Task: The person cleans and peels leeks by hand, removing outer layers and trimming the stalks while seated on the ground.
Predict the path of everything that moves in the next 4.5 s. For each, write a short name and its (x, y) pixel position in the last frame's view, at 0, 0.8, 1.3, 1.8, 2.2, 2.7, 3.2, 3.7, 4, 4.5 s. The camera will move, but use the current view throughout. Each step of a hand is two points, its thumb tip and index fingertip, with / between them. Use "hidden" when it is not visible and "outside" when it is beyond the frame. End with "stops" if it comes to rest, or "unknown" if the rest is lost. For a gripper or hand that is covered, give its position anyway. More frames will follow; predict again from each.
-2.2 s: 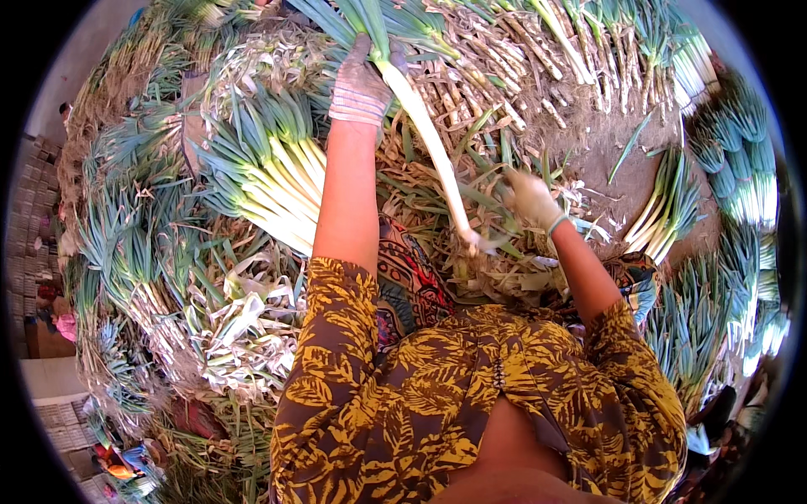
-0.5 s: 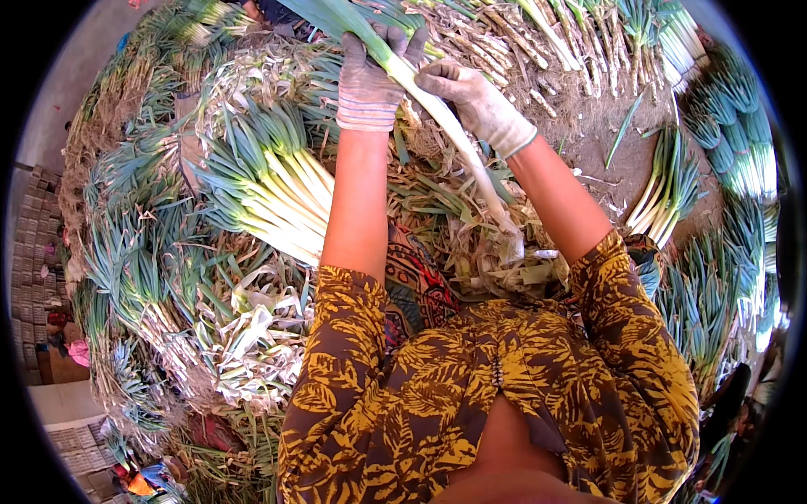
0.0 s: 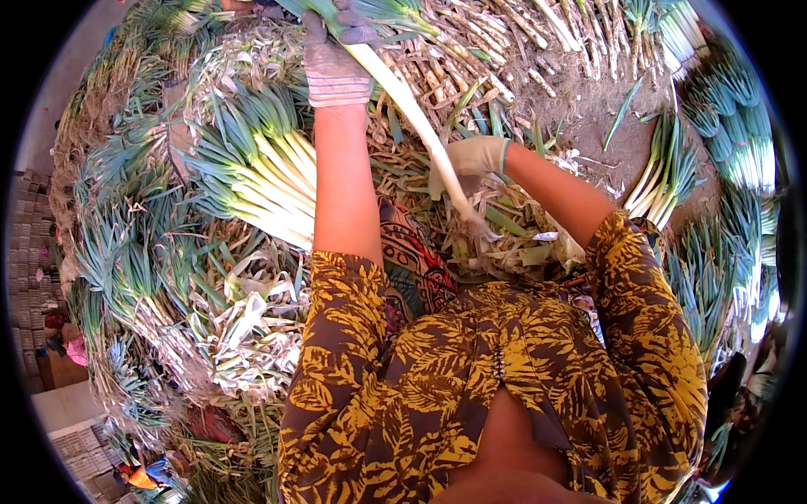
leek with white stalk and green leaves: (397, 91) (424, 102) (417, 108) (403, 93) (384, 111) (373, 82) outside outside outside outside
leek with white stalk and green leaves: hidden hidden hidden hidden hidden hidden hidden (486, 0) (468, 2) (442, 25)
left hand: (305, 14)/(336, 5) (339, 19)/(355, 16) (319, 11)/(332, 6) (302, 18)/(318, 19) (336, 27)/(347, 31) (330, 28)/(337, 35) (427, 28)/(417, 13) (410, 41)/(404, 34) (424, 43)/(419, 36) (391, 44)/(396, 49)
right hand: (441, 182)/(438, 183) (429, 189)/(431, 179) (508, 238)/(513, 235) (483, 183)/(466, 176) (462, 164)/(448, 164) (501, 210)/(498, 192) (516, 67)/(522, 46) (557, 21)/(563, 18) (496, 25)/(497, 13) (480, 129)/(473, 126)

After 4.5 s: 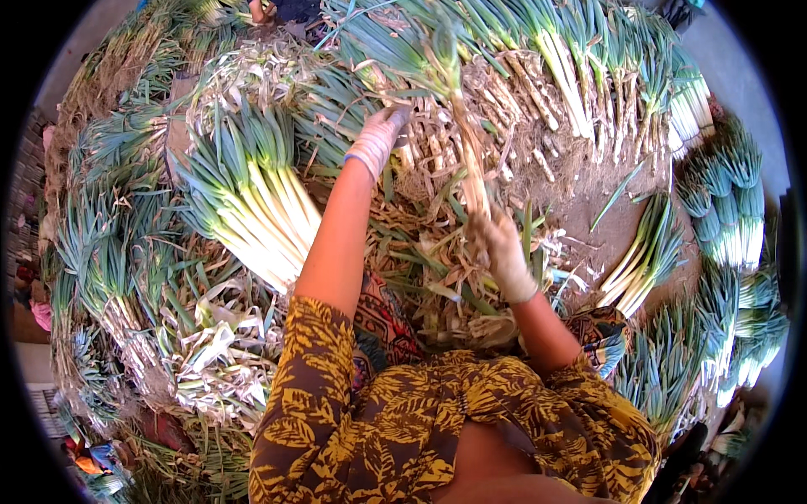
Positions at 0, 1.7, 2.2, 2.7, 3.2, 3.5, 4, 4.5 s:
leek with white stalk and green leaves: (464, 126) (378, 161) (398, 176) (377, 160) (342, 168) (375, 174) (359, 164) (354, 187)
left hand: (404, 108)/(407, 111) (391, 98)/(401, 94) (360, 91)/(383, 92) (371, 75)/(378, 76) (278, 78)/(298, 76) (321, 72)/(335, 80) (277, 93)/(294, 84) (288, 101)/(296, 100)
right hand: (473, 214)/(466, 208) (449, 227)/(451, 212) (453, 246)/(453, 234) (427, 152)/(434, 145) (495, 279)/(488, 268) (398, 198)/(383, 180) (525, 297)/(531, 296) (464, 271)/(455, 279)

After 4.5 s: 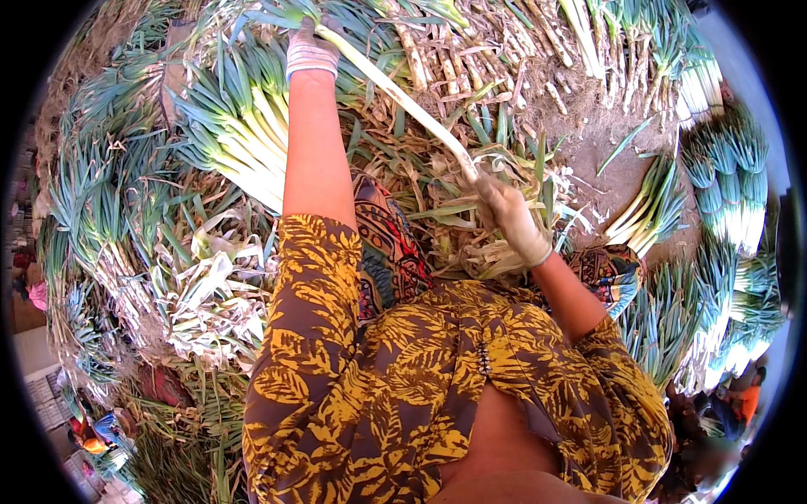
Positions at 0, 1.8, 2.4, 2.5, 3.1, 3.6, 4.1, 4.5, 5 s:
leek with white stalk and green leaves: (378, 78) (426, 51) (447, 52) (438, 47) (364, 60) (385, 57) (371, 73) (371, 77) (384, 81)
left hand: (295, 21)/(304, 20) outside outside outside outside/(293, 5) (278, 1)/(302, 3) (261, 7)/(290, 5) (259, 11)/(284, 10) (278, 16)/(307, 11)
right hand: (483, 185)/(472, 196) (489, 72)/(481, 76) (449, 44)/(446, 46) (446, 45)/(440, 51) (525, 207)/(529, 199) (480, 135)/(480, 124) (503, 168)/(500, 149) (515, 202)/(511, 195) (507, 166)/(498, 147)

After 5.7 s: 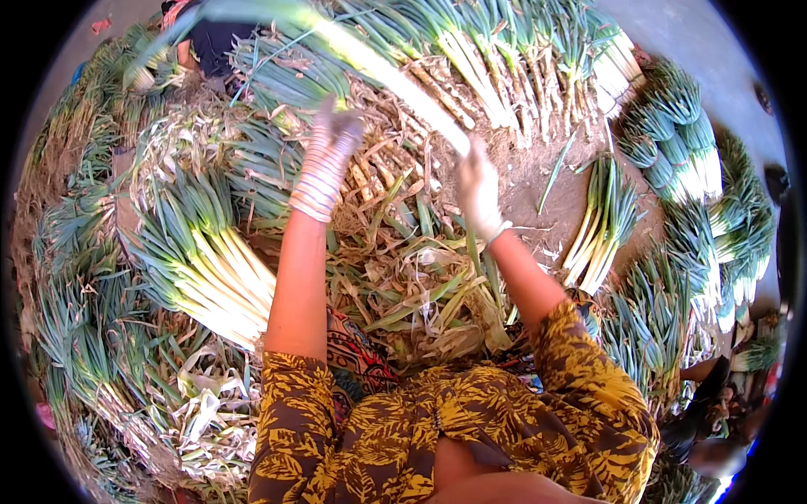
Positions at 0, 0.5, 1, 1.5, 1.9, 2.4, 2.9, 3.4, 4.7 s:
leek with white stalk and green leaves: (378, 69) (455, 64) (470, 97) stops
leek with white stalk and green leaves: hidden (413, 77) (418, 101) (384, 192) (322, 187) (339, 178) (383, 149) (346, 191) (321, 209)
left hand: (359, 122)/(342, 98) (340, 157)/(336, 147) (342, 162)/(337, 156) (355, 149)/(363, 140) (273, 135)/(283, 131) (297, 131)/(299, 127) (391, 187)/(392, 179) (299, 127)/(336, 122) (222, 141)/(255, 124)
right hand: (462, 155)/(461, 142) (475, 95)/(482, 83) (452, 170)/(446, 160) (412, 257)/(413, 248) (357, 257)/(358, 244) (397, 273)/(395, 253) (426, 238)/(420, 232) (419, 295)/(412, 292) (352, 272)/(348, 279)

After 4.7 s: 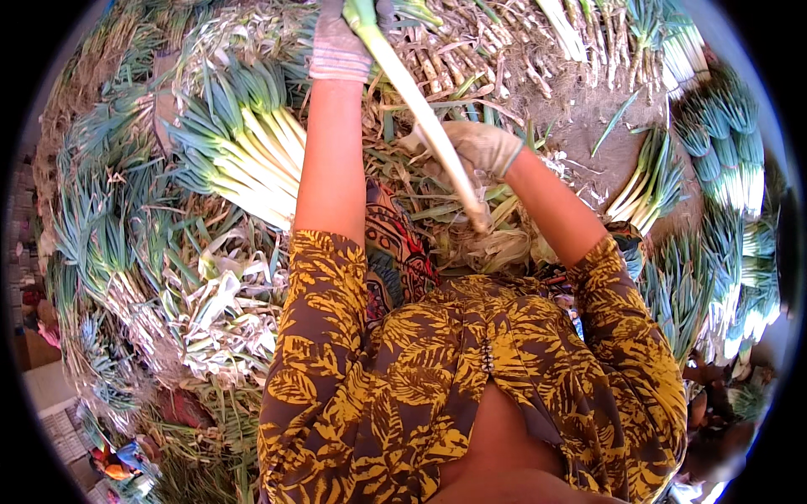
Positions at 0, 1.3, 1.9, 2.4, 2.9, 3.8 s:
leek with white stalk and green leaves: (401, 78) (375, 81) (405, 115) (385, 94) (440, 81) (676, 220)
left hand: outside (276, 12)/(299, 3) (323, 71)/(318, 65) (295, 27)/(323, 20) outside (364, 2)/(363, 2)
right hand: (426, 138)/(418, 148) (505, 171)/(502, 160) (528, 231)/(514, 230) (499, 175)/(506, 141) (560, 197)/(536, 197) (653, 234)/(645, 234)

